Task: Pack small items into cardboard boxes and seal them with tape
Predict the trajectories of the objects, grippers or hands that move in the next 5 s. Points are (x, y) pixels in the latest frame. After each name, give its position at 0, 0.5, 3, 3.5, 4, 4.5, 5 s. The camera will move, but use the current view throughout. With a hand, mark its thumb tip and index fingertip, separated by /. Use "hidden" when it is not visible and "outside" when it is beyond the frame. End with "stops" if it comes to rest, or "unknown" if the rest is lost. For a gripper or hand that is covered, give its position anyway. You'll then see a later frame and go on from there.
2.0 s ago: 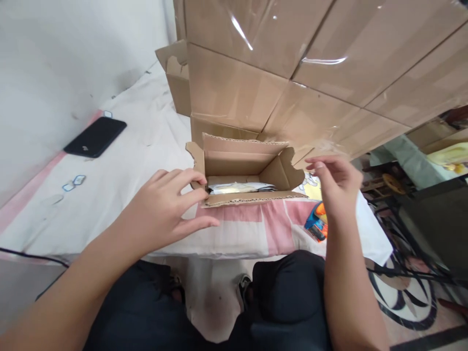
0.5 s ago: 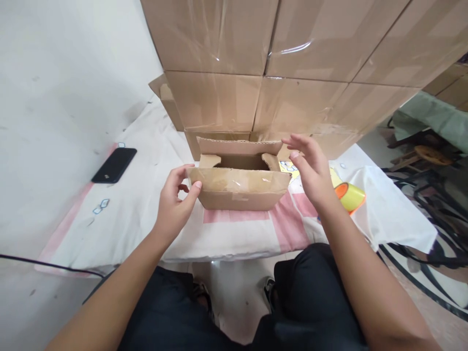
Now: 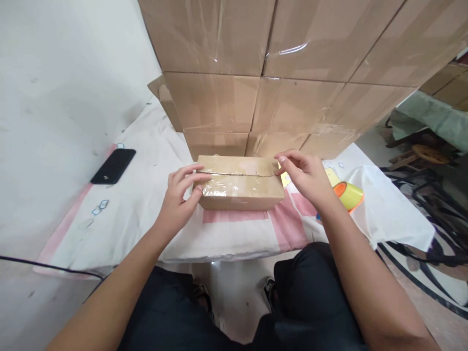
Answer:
small taped cardboard box: (240, 181) (240, 182) (233, 189) stops
orange and blue tape dispenser: (346, 199) (346, 199) (346, 199) (346, 199) (346, 199) (315, 229) (309, 230)
left hand: (200, 186)/(210, 176) (210, 187)/(214, 173) unknown
right hand: (278, 159)/(275, 164) (274, 167)/(270, 170) (317, 159)/(307, 158) (354, 157)/(355, 151) (339, 186)/(341, 178) (308, 203)/(304, 197) (301, 202)/(298, 198)

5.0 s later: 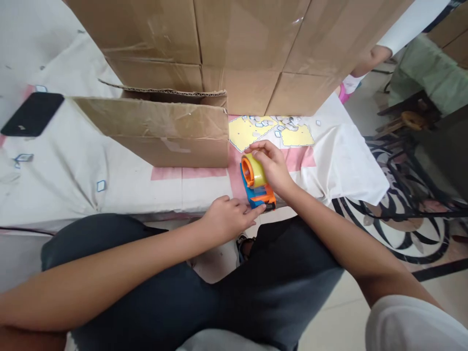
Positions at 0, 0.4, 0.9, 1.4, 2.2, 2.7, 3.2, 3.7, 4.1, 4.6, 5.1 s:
orange and blue tape dispenser: (257, 180) (257, 181) (267, 189) (260, 182) (248, 169) (247, 167) (250, 163) (247, 171) (249, 189) (284, 187) (292, 192)
strip of clear tape: hidden hidden hidden hidden hidden hidden hidden hidden hidden (252, 228) (258, 249)
right hand: (254, 152)/(253, 149) (256, 146)/(255, 147) (276, 147)/(272, 149) (252, 130)/(249, 138) (250, 161)/(261, 133) (248, 157)/(260, 131) unknown

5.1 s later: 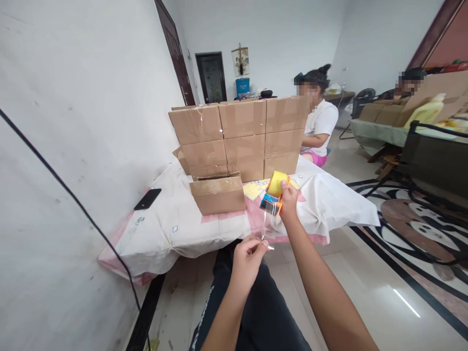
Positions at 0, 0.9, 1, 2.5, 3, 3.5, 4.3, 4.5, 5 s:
orange and blue tape dispenser: (267, 194) (271, 191) (269, 191) (305, 192) (276, 195) (277, 190) stops
strip of clear tape: (265, 232) (251, 242) (243, 254) (192, 266) (204, 247) (211, 240) (223, 178) (223, 174) (239, 171)
left hand: (267, 242)/(272, 253) (249, 246)/(248, 263) (244, 247)/(242, 264) (191, 262)/(190, 275) (205, 241)/(209, 249) (211, 244)/(216, 243) (203, 186)/(209, 169) (209, 189)/(211, 177) (218, 200)/(214, 183)

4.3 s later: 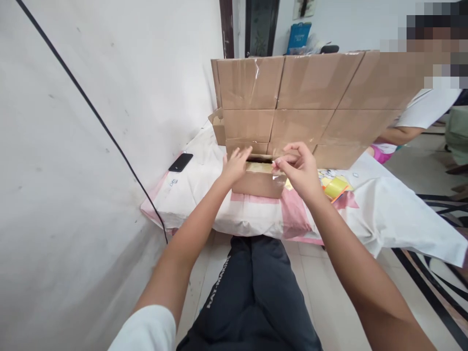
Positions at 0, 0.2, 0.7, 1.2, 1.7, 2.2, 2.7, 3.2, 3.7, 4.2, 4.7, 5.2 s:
strip of clear tape: (278, 165) (274, 157) (291, 157) (288, 161) (284, 164) (283, 166) (280, 167) (283, 166) (285, 163) (281, 161) (277, 163) (281, 157)
left hand: (241, 164)/(251, 146) (247, 169)/(251, 156) (253, 183)/(252, 163) stops
right hand: (276, 161)/(285, 152) (269, 160)/(277, 150) (286, 164)/(297, 148) (282, 173)/(287, 150) (282, 178)/(286, 152) (281, 179)/(289, 152) (280, 179)/(285, 154) (281, 178)/(293, 152) (282, 172)/(292, 148) (278, 152)/(281, 152) (272, 154)/(276, 157) (282, 146)/(286, 148)

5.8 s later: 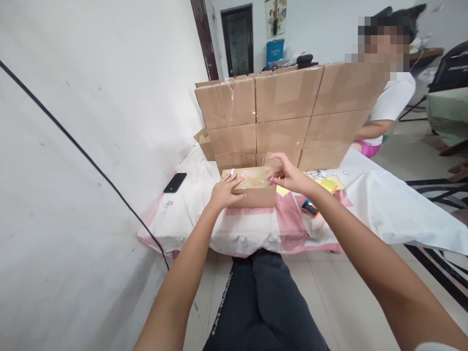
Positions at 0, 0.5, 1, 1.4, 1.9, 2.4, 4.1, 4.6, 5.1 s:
small taped cardboard box: (249, 186) (249, 187) (249, 187) (249, 187) (250, 187) (250, 188) (449, 219) (376, 157) (367, 155)
left hand: (244, 196)/(243, 178) (244, 196)/(242, 179) (244, 196)/(243, 178) (244, 196)/(242, 178) (244, 195)/(242, 178) (244, 196)/(243, 178) (267, 225)/(274, 209) (257, 230)/(260, 220) (243, 215)/(245, 211)
right hand: (271, 181)/(269, 162) (272, 185)/(263, 169) (271, 186)/(260, 173) (269, 187)/(263, 168) (263, 163)/(269, 169) (261, 168)/(268, 167) (439, 254)/outside (362, 174)/(410, 169) (267, 164)/(268, 158)

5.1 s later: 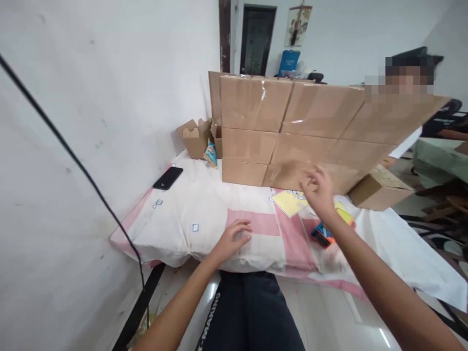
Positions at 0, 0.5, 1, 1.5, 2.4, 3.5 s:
open cardboard box with notched flaps: (195, 138) (195, 138) (182, 131) (231, 202) (279, 248) (275, 246)
colorful snack bag: (211, 153) (212, 149) (202, 145) (278, 267) (286, 245) (278, 232)
left hand: (248, 234)/(250, 229) (205, 148)/(182, 145) (192, 151)/(160, 141) (218, 233)/(186, 197) (244, 261)/(249, 250) (215, 235)/(226, 232)
right hand: (286, 181)/(286, 173) (203, 163)/(215, 152) (196, 158)/(199, 147) (297, 286)/(281, 256) (311, 246)/(297, 230) (305, 241)/(296, 228)

